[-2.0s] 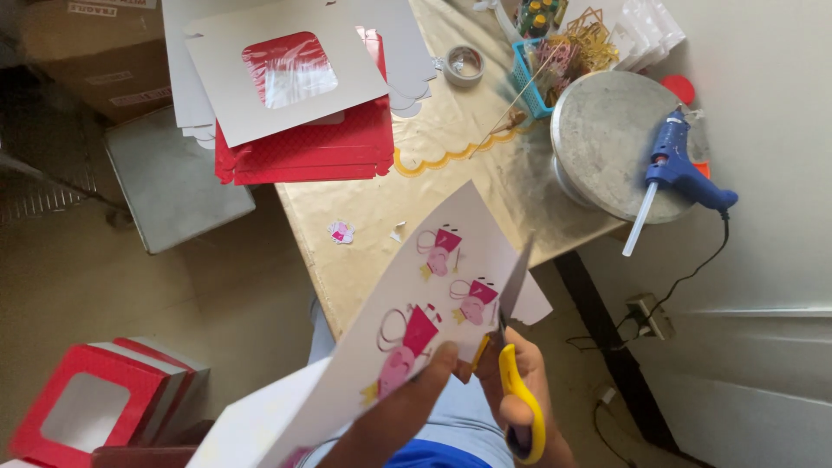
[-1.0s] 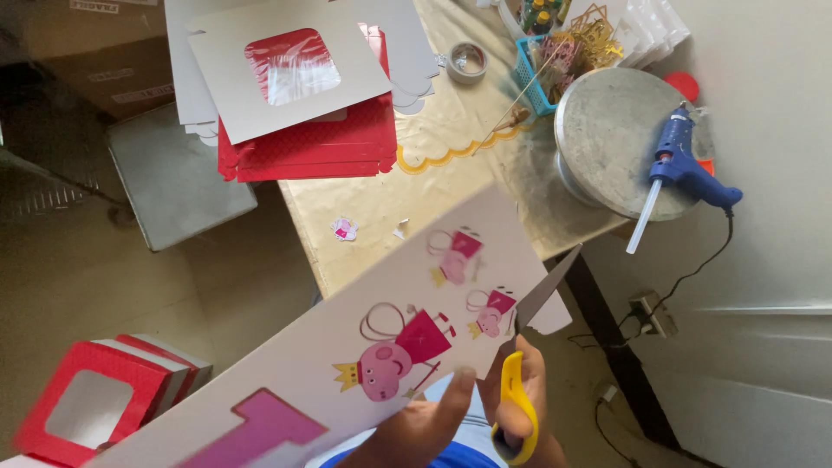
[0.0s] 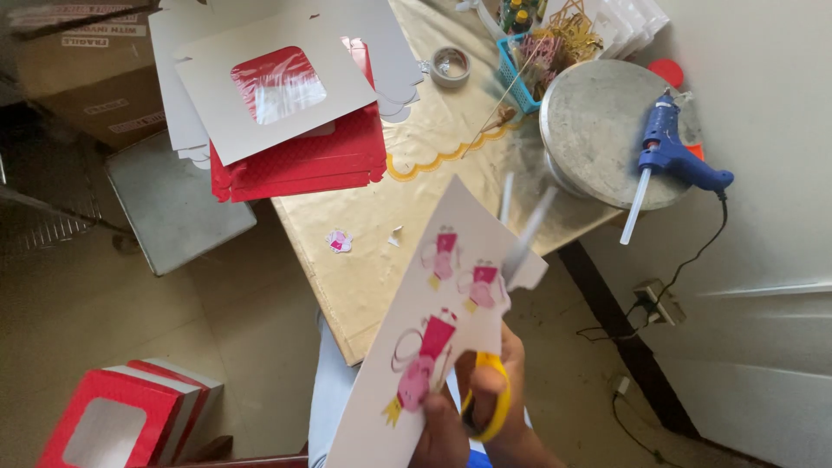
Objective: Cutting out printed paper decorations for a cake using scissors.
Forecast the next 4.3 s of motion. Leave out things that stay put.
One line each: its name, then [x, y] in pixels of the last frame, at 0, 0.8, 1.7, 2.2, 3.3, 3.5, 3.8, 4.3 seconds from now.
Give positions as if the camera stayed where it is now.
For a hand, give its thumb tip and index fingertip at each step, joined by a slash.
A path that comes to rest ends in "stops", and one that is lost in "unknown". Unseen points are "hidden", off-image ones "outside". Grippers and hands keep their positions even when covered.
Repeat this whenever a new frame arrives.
yellow-handled scissors: [495, 325] [479, 283] [478, 367] [476, 340] [473, 337] [483, 330] [469, 335] [473, 329]
printed Peppa Pig paper sheet: [426, 344] [342, 249] [416, 234] [403, 244] [379, 258] [376, 262] [372, 259] [377, 267]
left hand: outside/[423, 423] [373, 279]/[364, 263] [440, 300]/[419, 250] [437, 308]/[413, 258] [433, 317]/[404, 270] [433, 321]/[403, 276] [428, 320]/[396, 277] [442, 328]/[417, 295]
right hand: [497, 382]/[452, 301] [485, 320]/[460, 285] [470, 416]/[456, 355] [474, 412]/[451, 342] [478, 414]/[442, 335] [487, 413]/[451, 325] [473, 426]/[441, 333] [471, 413]/[442, 324]

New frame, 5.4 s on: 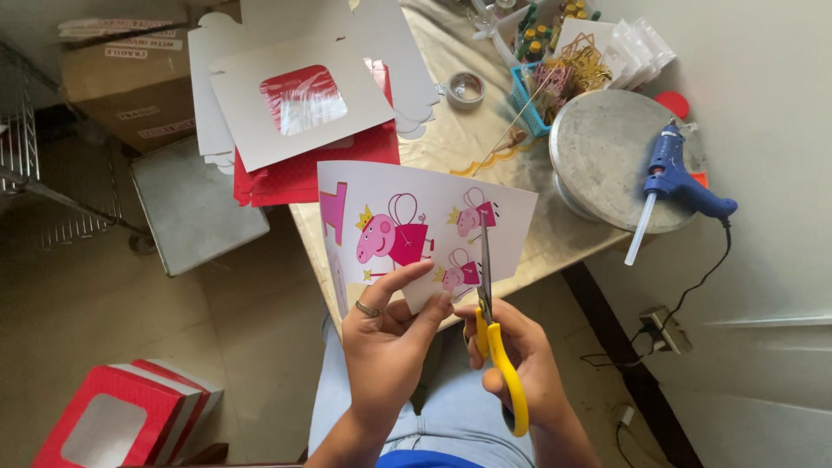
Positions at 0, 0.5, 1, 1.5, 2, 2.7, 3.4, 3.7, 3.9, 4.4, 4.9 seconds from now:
yellow-handled scissors: [486, 312] [488, 311] [511, 320] [519, 324] [517, 329] [504, 303] [511, 307] [512, 310] [514, 305] [512, 299] [515, 307]
printed Peppa Pig paper sheet: [400, 234] [402, 235] [421, 265] [426, 290] [416, 293] [409, 240] [410, 238] [410, 233] [409, 225] [412, 218] [406, 237]
left hand: [444, 301]/[429, 261] [442, 304]/[428, 266] [456, 334]/[458, 295] [466, 402]/[469, 317] [442, 394]/[465, 321] [439, 304]/[436, 274] [440, 309]/[442, 277] [430, 307]/[435, 272] [428, 295]/[438, 263] [427, 291]/[438, 258] [460, 320]/[439, 247]
right hand: [497, 390]/[460, 310] [502, 389]/[462, 308] [508, 357]/[478, 299] [525, 393]/[478, 305] [526, 395]/[485, 300] [515, 379]/[484, 295] [524, 386]/[485, 301] [536, 391]/[487, 308] [537, 381]/[491, 306] [545, 371]/[490, 301] [513, 375]/[480, 306]

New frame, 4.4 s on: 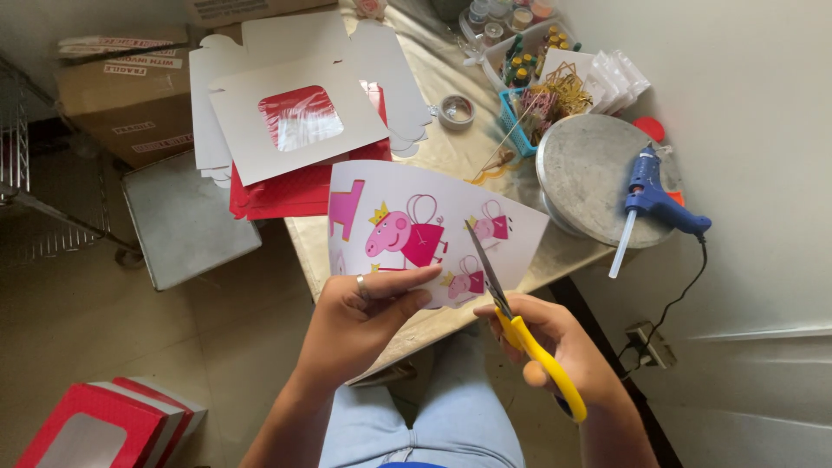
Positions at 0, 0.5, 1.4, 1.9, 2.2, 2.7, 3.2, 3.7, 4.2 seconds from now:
yellow-handled scissors: [504, 309] [507, 317] [526, 345] [536, 360] [507, 337] [511, 335] [520, 330] [521, 333] [514, 342]
printed Peppa Pig paper sheet: [410, 230] [404, 249] [424, 333] [426, 347] [384, 297] [382, 260] [391, 229] [398, 216] [395, 190]
left hand: [423, 300]/[434, 268] [455, 328]/[435, 259] [473, 414]/[457, 349] [464, 417]/[465, 377] [437, 360]/[412, 327] [423, 335]/[415, 296] [426, 315]/[438, 271] [425, 306]/[442, 266] [418, 308]/[438, 243]
right hand: [536, 376]/[482, 312] [505, 382]/[473, 317] unknown

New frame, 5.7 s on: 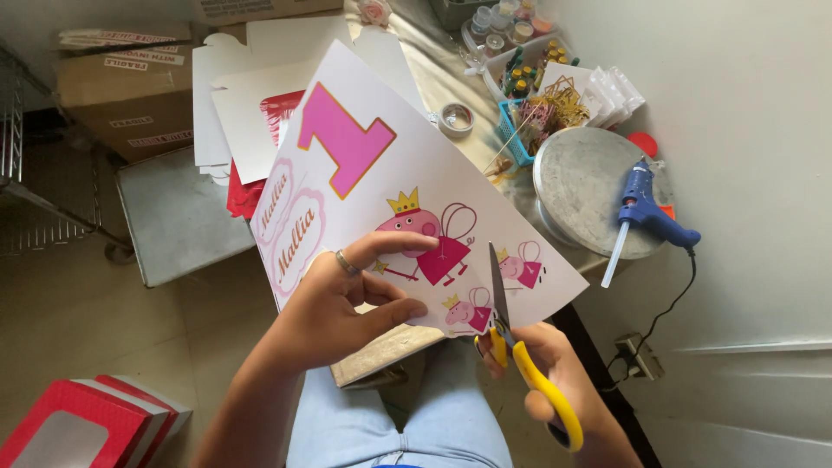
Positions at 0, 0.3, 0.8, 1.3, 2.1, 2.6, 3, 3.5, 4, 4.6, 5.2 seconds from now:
yellow-handled scissors: [504, 331] [508, 337] [514, 333] [518, 334] [526, 344] [524, 320] [500, 307] [511, 307] [521, 315] [522, 368] [509, 318]
printed Peppa Pig paper sheet: [393, 202] [400, 200] [406, 203] [410, 205] [415, 196] [415, 181] [485, 198] [501, 204] [515, 208] [441, 184] [484, 198]
left hand: [416, 309]/[428, 241] [418, 307]/[433, 238] [437, 318]/[444, 249] [438, 316]/[450, 250] [433, 321]/[457, 251] [437, 296]/[450, 257] [465, 279]/[433, 214] [474, 289]/[454, 211] [472, 297]/[471, 216] [415, 219]/[410, 193] [451, 256]/[457, 212]
right hand: [547, 406]/[487, 340] [555, 412]/[491, 346] [540, 416]/[483, 341] [532, 414]/[485, 342] [537, 422]/[503, 345] [538, 395]/[498, 333] [498, 379]/[477, 304] [526, 384]/[489, 309] [553, 401]/[511, 304] [559, 407]/[488, 392] [562, 363]/[483, 343]

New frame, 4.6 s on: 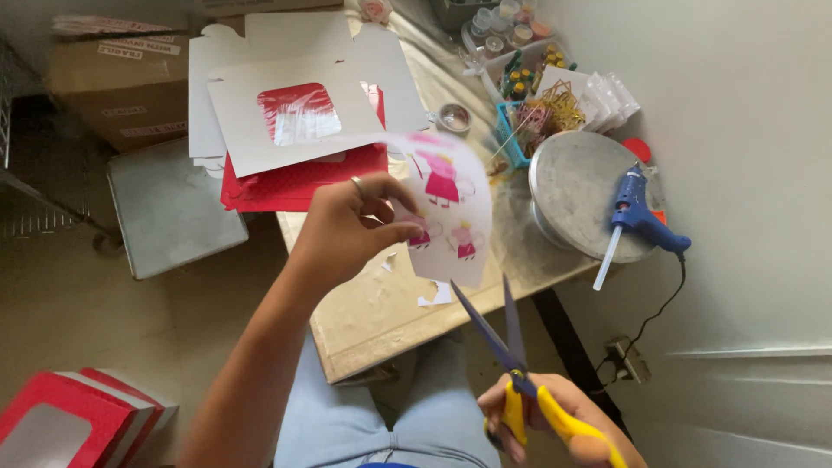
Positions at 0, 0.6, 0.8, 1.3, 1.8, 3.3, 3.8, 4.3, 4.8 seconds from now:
yellow-handled scissors: [523, 381] [510, 330] [512, 315] [510, 317] [515, 308] [515, 310] [510, 318] [520, 309] [507, 297]
printed Peppa Pig paper sheet: [445, 195] [488, 211] [516, 229] [536, 227] [535, 241] [554, 238] [568, 253] [583, 252] [569, 240]
left hand: [418, 230]/[413, 203] [453, 267]/[461, 223] [469, 282]/[474, 218] [472, 290]/[486, 221] [483, 296]/[429, 208] [484, 273]/[484, 272] [482, 276]/[480, 270] [491, 286]/[487, 265] [483, 275]/[475, 268]
right hand: [561, 422]/[487, 405] [563, 377]/[483, 355] [564, 369]/[479, 334] [545, 387]/[481, 321] [534, 382]/[481, 319] [538, 384]/[484, 305] [536, 395]/[479, 316] [529, 389]/[487, 308] [508, 363]/[484, 297]

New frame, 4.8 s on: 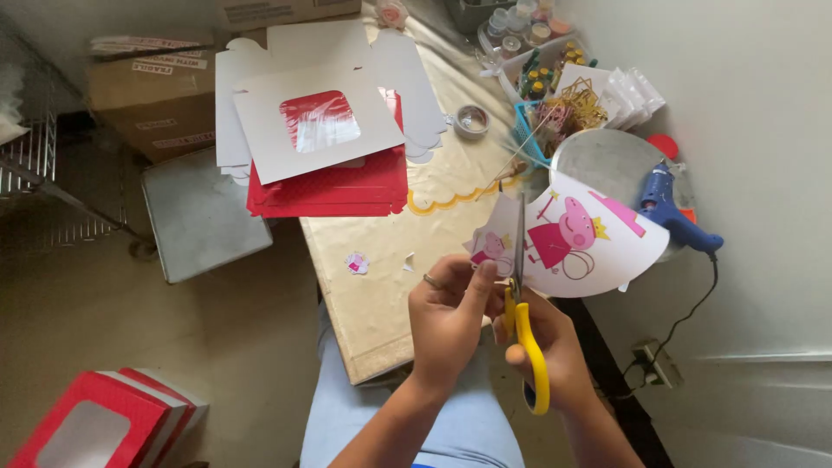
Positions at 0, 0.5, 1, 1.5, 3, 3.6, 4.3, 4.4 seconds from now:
yellow-handled scissors: [516, 292] [517, 306] [495, 272] [506, 280] [488, 267] [486, 272] stops
printed Peppa Pig paper sheet: [578, 234] [505, 212] [557, 190] [625, 180] [597, 215] [596, 241] [544, 231] [553, 232]
left hand: [490, 270]/[483, 264] [454, 244]/[452, 243] [450, 249]/[454, 249] [458, 252]/[468, 244] [454, 246]/[463, 246] [454, 247]/[458, 250] [457, 256]/[462, 261] [457, 256]/[461, 260]
right hand: [516, 359]/[494, 293] [570, 354]/[487, 325] [550, 347]/[461, 283] [540, 372]/[486, 280] [524, 318]/[470, 281] [526, 322]/[471, 291] [527, 330]/[470, 294] [525, 329]/[468, 294]

